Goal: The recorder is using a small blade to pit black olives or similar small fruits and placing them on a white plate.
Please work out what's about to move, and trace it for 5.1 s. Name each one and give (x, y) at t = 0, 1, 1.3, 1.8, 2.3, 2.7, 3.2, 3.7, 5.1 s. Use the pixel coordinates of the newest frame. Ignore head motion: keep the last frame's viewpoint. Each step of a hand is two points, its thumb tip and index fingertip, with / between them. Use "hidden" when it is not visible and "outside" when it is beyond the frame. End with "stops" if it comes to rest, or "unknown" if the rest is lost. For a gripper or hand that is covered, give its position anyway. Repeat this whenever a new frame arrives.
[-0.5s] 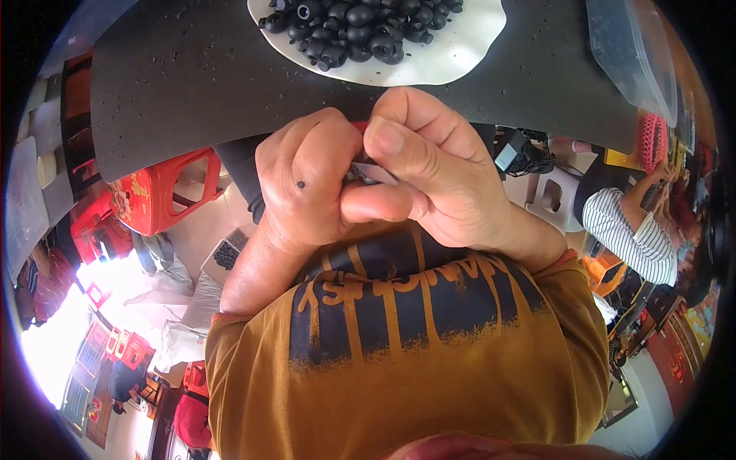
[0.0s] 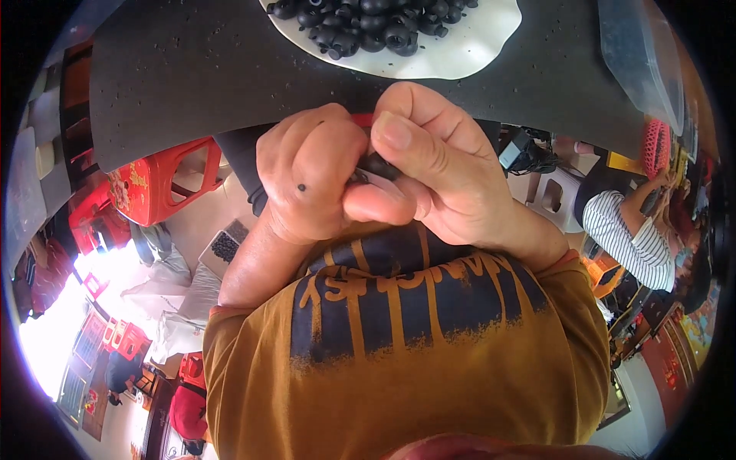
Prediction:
small metal blade: (377, 181) (353, 146) (336, 129) (382, 176) (388, 183) (393, 177) (375, 172) (338, 172) (333, 161)
small round black piece: (382, 166) (396, 169) (393, 180) (398, 171) (400, 180) (404, 175) (380, 167) (377, 171) hidden
left hand: (424, 184)/(354, 141) (411, 203)/(357, 147) (370, 146)/(354, 147) (431, 234)/(360, 155) (440, 235)/(360, 159) (446, 230)/(365, 153) (417, 198)/(351, 139) (388, 222)/(324, 153) (394, 188)/(326, 148)
right hand: (399, 117)/(393, 148) (411, 123)/(396, 148) (411, 129)/(400, 158) (406, 119)/(400, 151) (407, 128)/(400, 158) (414, 123)/(402, 154) (384, 114)/(379, 149) (388, 122)/(385, 156) (411, 46)/(427, 20)

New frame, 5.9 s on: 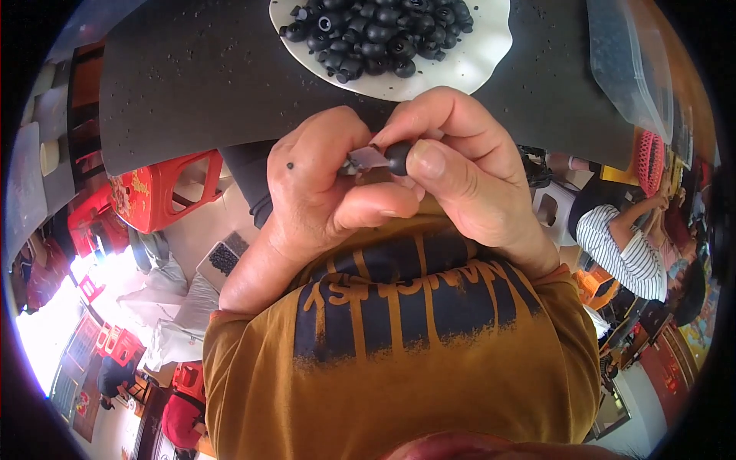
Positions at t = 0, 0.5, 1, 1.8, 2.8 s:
small metal blade: (368, 158) (377, 159) (371, 163) (361, 197) hidden
small round black piece: (399, 158) (387, 171) (378, 176) (377, 183) (673, 89)
left hand: (424, 219)/(357, 154) (429, 218)/(365, 154) (427, 208)/(356, 151) (413, 216)/(350, 160) (326, 154)/(334, 166)
right hand: (431, 155)/(391, 142) (422, 161)/(383, 153) (415, 154)/(377, 165) (412, 156)/(375, 170) (692, 106)/(677, 94)

